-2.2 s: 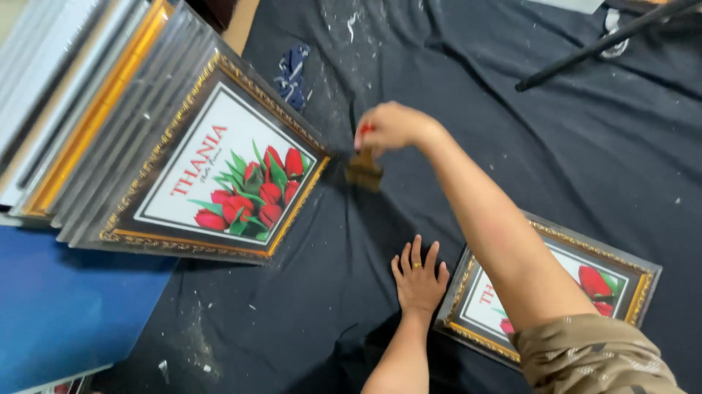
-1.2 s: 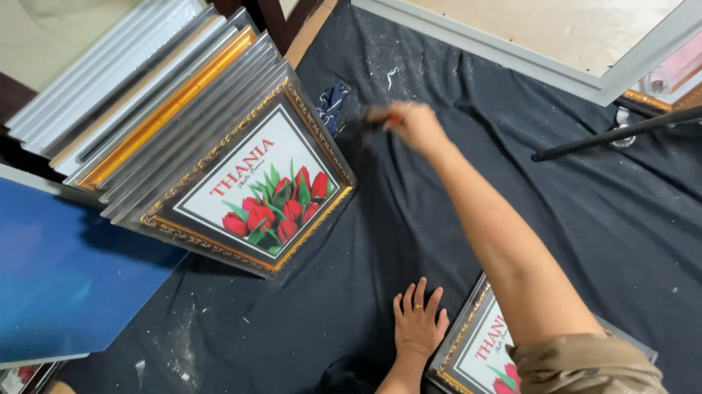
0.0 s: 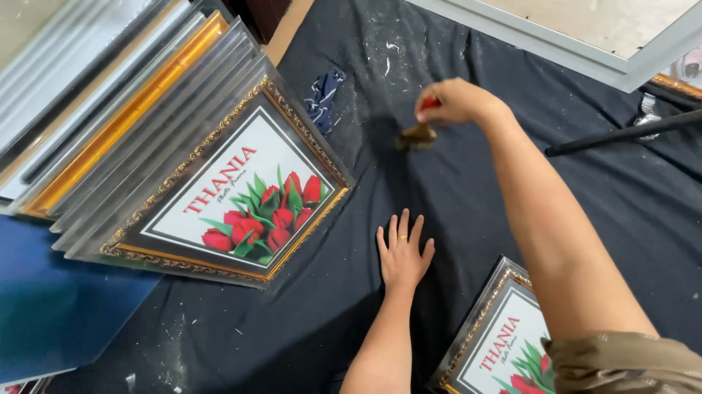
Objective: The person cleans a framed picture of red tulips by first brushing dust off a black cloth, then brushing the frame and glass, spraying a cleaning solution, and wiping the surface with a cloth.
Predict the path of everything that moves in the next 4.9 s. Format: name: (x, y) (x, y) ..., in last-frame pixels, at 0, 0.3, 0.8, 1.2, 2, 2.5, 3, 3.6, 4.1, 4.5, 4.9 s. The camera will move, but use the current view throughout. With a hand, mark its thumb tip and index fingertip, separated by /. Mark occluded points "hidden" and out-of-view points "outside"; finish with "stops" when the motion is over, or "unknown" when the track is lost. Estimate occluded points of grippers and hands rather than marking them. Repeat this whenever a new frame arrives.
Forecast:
wooden paintbrush with red handle tip: (420, 127) (426, 91) (486, 163) (634, 393) outside outside outside outside outside outside (454, 393)
left hand: (429, 240)/(418, 216) (428, 238)/(418, 215) (413, 231)/(400, 210) (411, 276)/(412, 274) (446, 382)/(433, 353) (424, 360)/(429, 353) (426, 351)/(422, 357) (416, 355)/(418, 351) (414, 360)/(420, 355) (412, 354)/(416, 350) (410, 354)/(406, 347)
right hand: (421, 110)/(419, 107) (437, 95)/(434, 94) (496, 184)/(498, 175) outside outside outside outside outside outside outside (472, 388)/(466, 389)

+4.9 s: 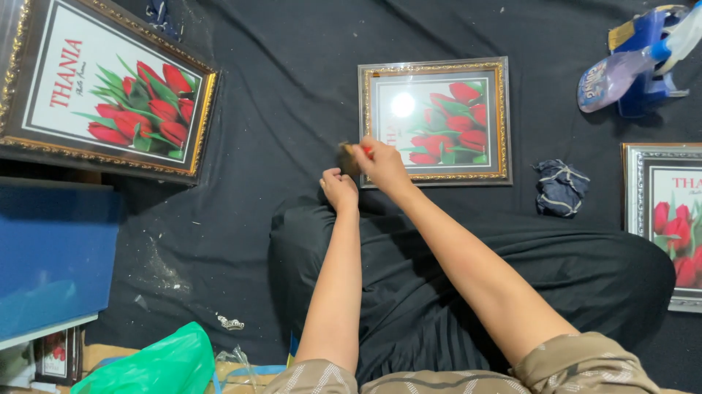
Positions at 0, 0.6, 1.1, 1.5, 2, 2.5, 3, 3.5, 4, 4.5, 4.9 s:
wooden paintbrush with red handle tip: (352, 156) (455, 138) (458, 113) (440, 116) (511, 87) (513, 87) (528, 51) (502, 37) (408, 31) (351, 61) (367, 157)
left hand: (342, 176)/(336, 173) (370, 192)/(356, 176) (373, 180)/(357, 157) (369, 171)/(353, 157) (369, 169)/(356, 158) (365, 166)/(356, 156) (365, 168)/(357, 153) (367, 167)/(358, 151) (367, 165)/(358, 149) (349, 157)/(334, 145) (307, 155)/(286, 145)
right hand: (359, 143)/(361, 151) (454, 137)/(455, 137) (477, 101)/(479, 110) (443, 108)/(443, 112) (519, 74)/(523, 83) (531, 62)/(532, 77) (544, 30)/(543, 46) (498, 24)/(506, 34) (405, 18)/(414, 29) (358, 36)/(365, 49) (367, 126)/(370, 134)

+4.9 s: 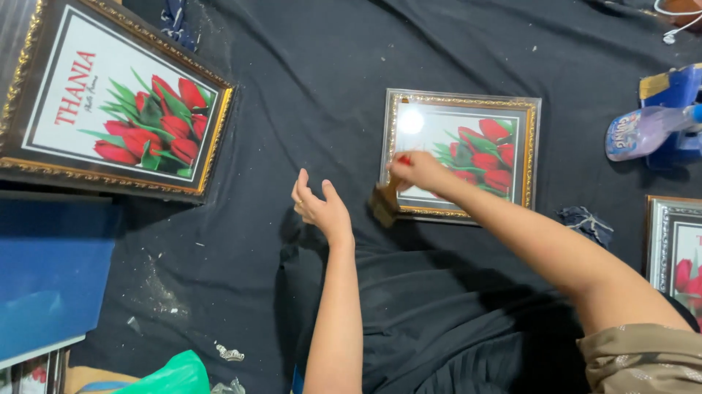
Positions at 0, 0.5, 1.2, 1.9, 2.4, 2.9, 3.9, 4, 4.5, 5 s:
wooden paintbrush with red handle tip: (391, 192) (393, 190) (390, 111) (510, 91) (464, 79) (394, 140) (533, 178) (518, 193) (514, 201) (421, 206)
left hand: (327, 185)/(306, 173) (329, 191)/(311, 180) (331, 189)/(317, 179) (397, 204)/(375, 177) (390, 219)/(372, 179) (395, 216)/(364, 178) (342, 182)/(353, 191) (340, 188)/(344, 188) (337, 203)/(330, 191) (331, 204)/(325, 193)
right hand: (394, 160)/(395, 167) (385, 161)/(393, 165) (388, 78)/(401, 88) (516, 80)/(520, 87) (478, 55)/(482, 71) (397, 139)/(399, 133) (521, 171)/(527, 182) (517, 187)/(522, 195) (504, 190)/(511, 196) (429, 202)/(433, 207)

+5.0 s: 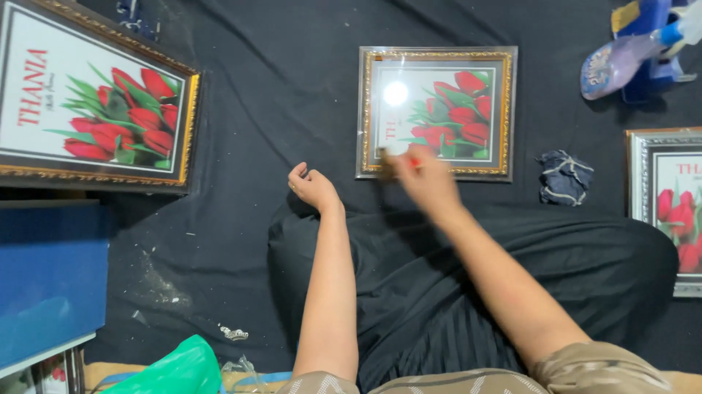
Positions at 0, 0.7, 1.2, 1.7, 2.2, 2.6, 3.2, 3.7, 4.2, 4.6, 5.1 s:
wooden paintbrush with red handle tip: (396, 163) (353, 175) (516, 141) (369, 143) (450, 146) (388, 111) (361, 133) (524, 85) (384, 95) (468, 92) (458, 49)
left hand: (312, 176)/(304, 166) (312, 178)/(305, 168) (338, 171)/(344, 167) (329, 170)/(334, 164) (344, 174)/(350, 175) (344, 174)/(346, 170) (350, 169)/(342, 167) (349, 166)/(344, 163) (348, 165)/(345, 163) (357, 164)/(353, 161) (356, 164)/(353, 162)
right hand: (403, 158)/(408, 163) (365, 172)/(368, 173) (508, 134)/(513, 140) (370, 144)/(374, 144) (447, 139)/(449, 139) (388, 107)/(388, 110) (360, 142)/(363, 130) (510, 79)/(518, 82) (386, 89)/(389, 94) (471, 87)/(472, 85) (465, 34)/(467, 40)

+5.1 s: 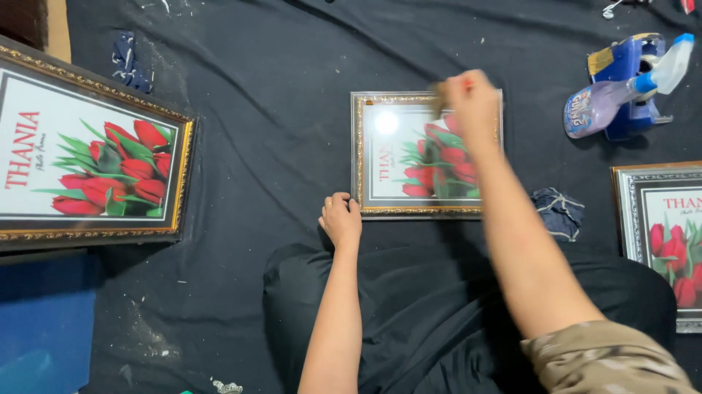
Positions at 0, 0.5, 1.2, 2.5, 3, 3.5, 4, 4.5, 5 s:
wooden paintbrush with red handle tip: (446, 94) (350, 112) (500, 80) (361, 163) (362, 104) (353, 147) (498, 132) (508, 155) (422, 218)
left hand: (351, 203)/(348, 200) (354, 202)/(349, 205) (358, 201)/(351, 204) (317, 194)/(315, 194) (315, 195)/(313, 196) (319, 195)/(317, 196) (326, 200)/(327, 202) (328, 209)/(315, 201) (326, 209)/(314, 202)
right hand: (453, 81)/(455, 86) (361, 98)/(366, 108) (505, 52)/(511, 63) (366, 140)/(367, 149) (360, 80)/(364, 83) (365, 138)/(368, 139) (503, 139)/(503, 133) (511, 170)/(509, 159) (415, 221)/(420, 222)

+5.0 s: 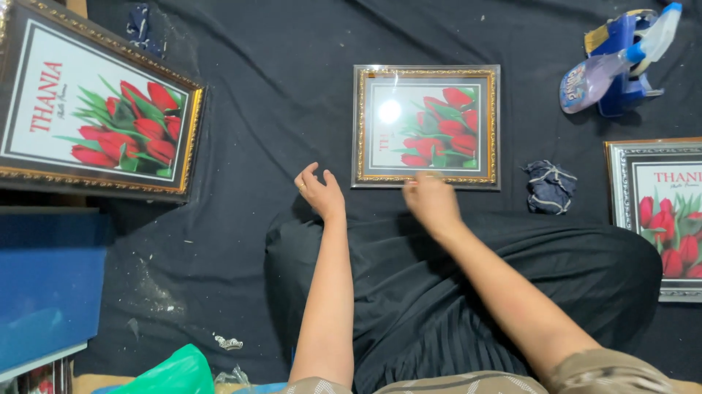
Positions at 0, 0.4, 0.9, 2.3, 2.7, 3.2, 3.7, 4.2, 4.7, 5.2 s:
wooden paintbrush with red handle tip: (418, 182) (404, 163) (468, 137) (399, 80) (378, 76) (481, 78) (465, 130) (360, 152) (398, 171) (532, 110)
left hand: (327, 174)/(316, 167) (318, 167)/(324, 177) (321, 169)/(318, 163) (384, 177)/(363, 148) (390, 175)/(362, 148) (383, 169)/(358, 147) (360, 159)/(352, 146) (312, 163)/(316, 157) (334, 161)/(331, 153) (361, 161)/(358, 149)
right hand: (411, 184)/(417, 187) (394, 163)/(397, 162) (455, 135)/(457, 134) (385, 101)/(387, 90) (370, 93)/(369, 88) (467, 94)/(464, 86) (456, 141)/(457, 136) (374, 158)/(369, 154) (394, 180)/(395, 173) (558, 124)/(561, 121)

